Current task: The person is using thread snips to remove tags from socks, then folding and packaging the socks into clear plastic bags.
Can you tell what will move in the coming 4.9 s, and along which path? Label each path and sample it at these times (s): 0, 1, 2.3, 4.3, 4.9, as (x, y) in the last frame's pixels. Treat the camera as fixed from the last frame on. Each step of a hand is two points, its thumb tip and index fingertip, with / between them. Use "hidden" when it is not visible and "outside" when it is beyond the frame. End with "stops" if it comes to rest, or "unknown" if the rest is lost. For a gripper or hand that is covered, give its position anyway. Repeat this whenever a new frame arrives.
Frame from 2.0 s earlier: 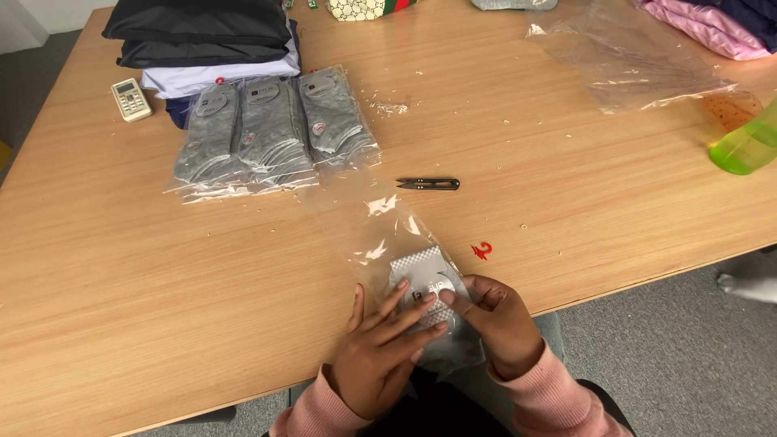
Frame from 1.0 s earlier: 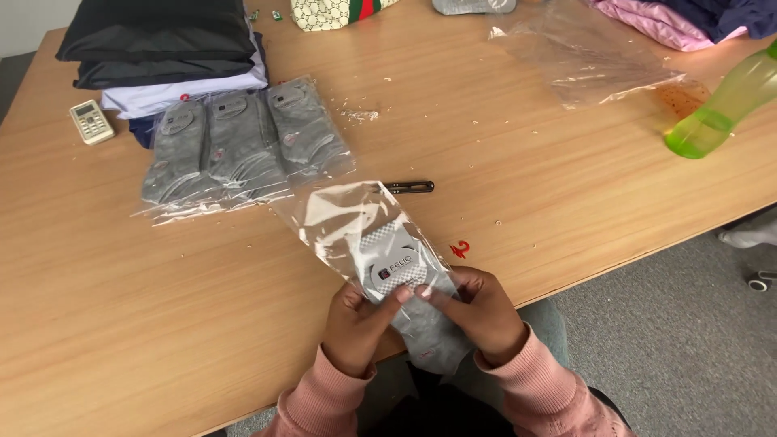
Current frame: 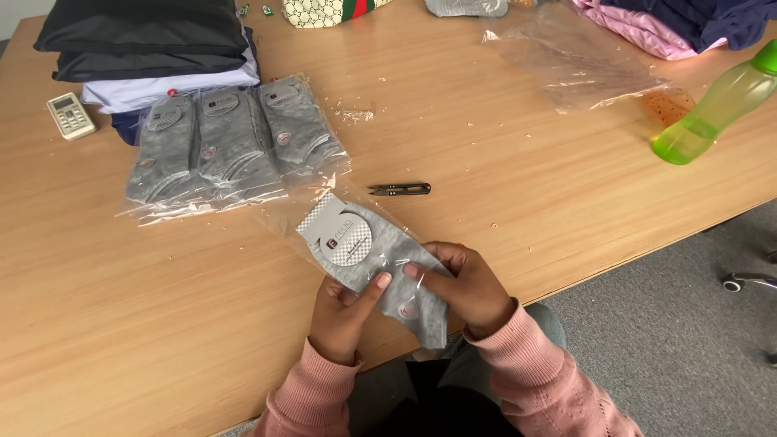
pair of grey socks with card label: (379, 267) (405, 213) (354, 236) (371, 145) (364, 268)
small clear plastic sock bag: (354, 246) (348, 224) (356, 229) (375, 95) (371, 284)
left hand: (385, 276)/(375, 255) (381, 323)/(340, 321) (351, 216)/(366, 204) (335, 204)/(315, 151) (360, 385)/(382, 369)
right hand: (407, 271)/(401, 265) (422, 194)/(401, 172) (373, 188)/(420, 160) (406, 4)/(433, 27) (429, 395)/(435, 381)

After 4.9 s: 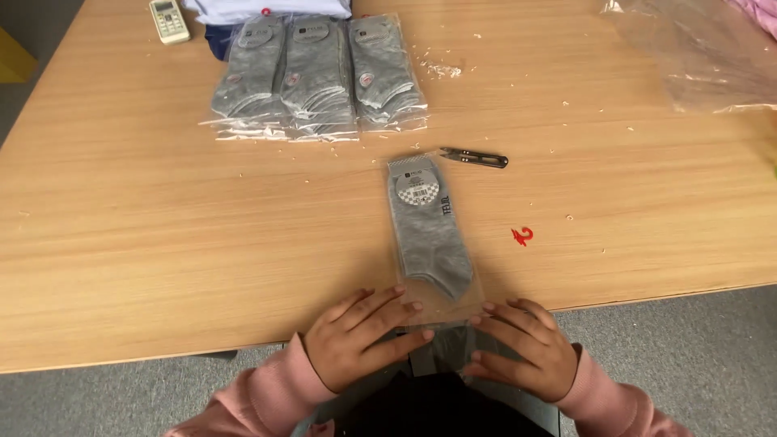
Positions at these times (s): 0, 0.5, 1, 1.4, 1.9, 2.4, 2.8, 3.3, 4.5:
pair of grey socks with card label: (429, 228) (434, 235) (426, 237) (422, 234) (423, 234) (434, 242) (412, 224) (437, 222) (432, 198)
small clear plastic sock bag: (432, 246) (435, 249) (427, 246) (422, 243) (424, 242) (440, 250) (415, 232) (437, 222) (432, 198)
small red plastic hook: (522, 235) (522, 235) (522, 235) (522, 235) (522, 235) (522, 235) (522, 235) (517, 214) (450, 85)
left hand: (404, 340)/(429, 331) (409, 341)/(415, 337) (403, 317)/(398, 306) (398, 311)/(394, 286) (345, 228)/(342, 203) (363, 210)/(383, 200) (379, 145)/(392, 148) (420, 169)/(403, 185) (433, 183)/(424, 164)
right hand: (464, 370)/(477, 358) (472, 345)/(475, 343) (455, 298)/(456, 283) (418, 341)/(437, 284) (419, 337)/(439, 303) (515, 287)/(512, 290) (544, 246)/(558, 229) (519, 227)/(524, 222) (458, 118)/(457, 123)

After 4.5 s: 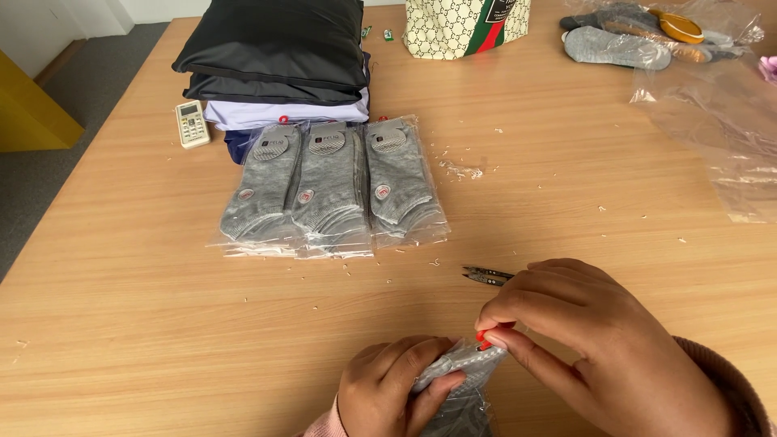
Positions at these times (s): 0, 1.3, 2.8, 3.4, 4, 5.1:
pair of grey socks with card label: (459, 398) (470, 404) (451, 398) (439, 391) (442, 394) (433, 370)
small clear plastic sock bag: (459, 398) (470, 404) (451, 398) (439, 391) (442, 394) (433, 370)
small red plastic hook: (484, 339) (492, 341) (463, 310) (446, 306) (455, 309) (454, 264)
left hand: (460, 376)/(448, 345) (484, 411)/(461, 366) (467, 376)/(446, 339) (453, 352)/(432, 330) (453, 356)/(443, 336) (449, 345)/(441, 320)
right hand: (492, 331)/(491, 335) (484, 338)/(498, 348) (456, 306)/(470, 315) (446, 307)/(453, 313) (450, 310)/(466, 319) (448, 254)/(452, 270)

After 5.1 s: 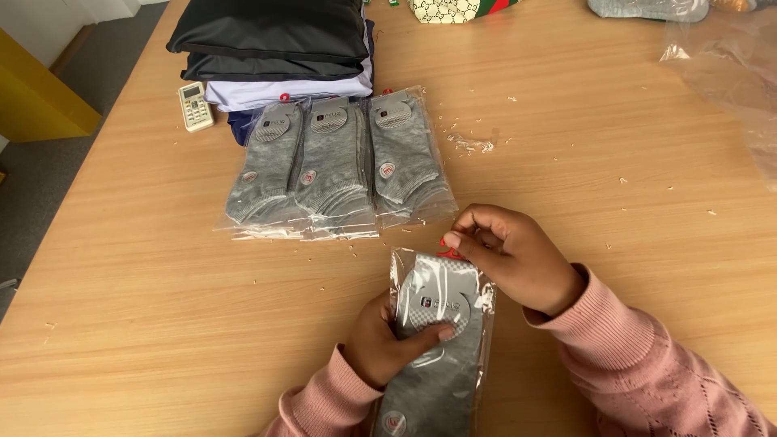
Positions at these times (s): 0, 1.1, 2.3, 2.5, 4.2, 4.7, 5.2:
pair of grey socks with card label: (435, 352) (483, 240) (398, 118) (398, 118) (398, 118) (396, 143) (394, 154)
small clear plastic sock bag: (435, 352) (486, 247) (401, 125) (401, 125) (401, 125) (398, 148) (396, 162)
small red plastic hook: (449, 248) (539, 99) (385, 31) (385, 31) (385, 31) (380, 59) (376, 86)
large clear plastic bag: (734, 91) (734, 91) (734, 91) outside hidden hidden (197, 325)
stack of bagged grey socks: (407, 155) (407, 155) (407, 155) (407, 155) (407, 155) (398, 160) (396, 178)
left hand: (451, 328)/(443, 302) (388, 281)/(436, 298) (387, 286)/(369, 240) (396, 288)/(381, 245) unknown
right hand: (448, 236)/(453, 251) (505, 281)/(505, 261) (672, 89)/(740, 67) (735, 181)/(748, 147) (404, 91)/(435, 98) (404, 120)/(439, 125) (401, 131)/(436, 132)

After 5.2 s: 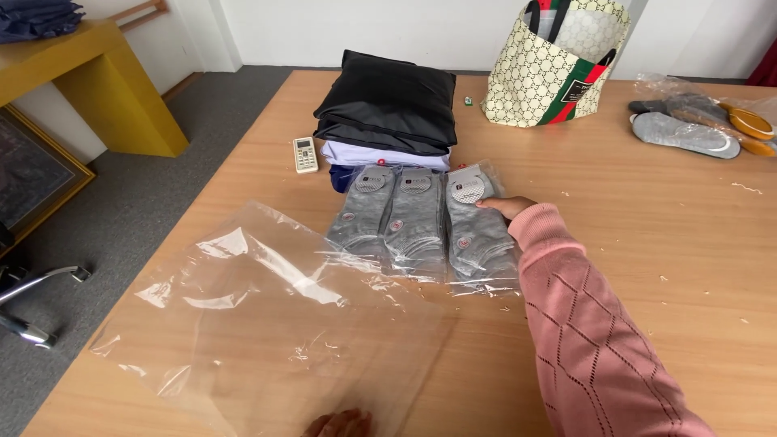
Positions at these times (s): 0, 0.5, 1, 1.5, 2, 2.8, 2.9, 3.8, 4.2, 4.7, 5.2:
pair of grey socks with card label: (478, 221) (595, 297) outside outside (413, 390) (484, 345) (518, 338) (568, 324) (528, 348) (448, 414) (456, 382)
small clear plastic sock bag: (481, 227) (597, 305) outside outside (419, 399) (486, 353) (519, 346) (562, 328) (523, 352) (444, 418) (452, 387)
small red plastic hook: (461, 166) (560, 147) (356, 392) (347, 343) (365, 290) (474, 245) (513, 239) hidden hidden hidden (472, 300)
large clear plastic bag: (273, 334) (249, 365) (235, 380) outside outside (442, 387) (473, 386) outside outside outside outside
stack of bagged grey socks: (482, 239) (574, 314) outside outside (425, 412) (489, 370) (520, 362) (555, 336) (521, 360) (445, 422) (453, 390)
left hand: (363, 434)/(369, 414) outside/(363, 414) (311, 389)/(331, 384) outside/(392, 425) outside outside outside outside outside outside outside
right hand: (474, 204)/(499, 210) (593, 257)/(580, 259) outside/(410, 426) (407, 386)/(442, 394) (412, 339)/(408, 305) (489, 300)/(479, 299) (518, 295)/(509, 310) (599, 308)/(596, 324) (576, 315)/(557, 312) (545, 434)/(522, 415) outside

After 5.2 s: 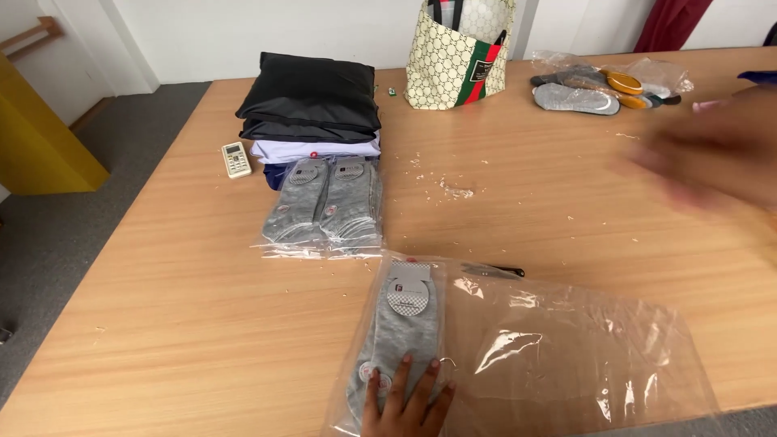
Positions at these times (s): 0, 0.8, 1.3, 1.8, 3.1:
large clear plastic bag: (528, 352) (528, 352) (528, 352) (528, 352) (500, 381)
stack of bagged grey socks: (351, 204) (351, 209) (555, 129) hidden (569, 362)
left hand: (447, 390)/(451, 383) (406, 405)/(394, 383) (401, 425)/(407, 368) outside outside
right hand: (635, 140)/(624, 185) (349, 192)/(371, 205) (519, 91)/(531, 98) unknown

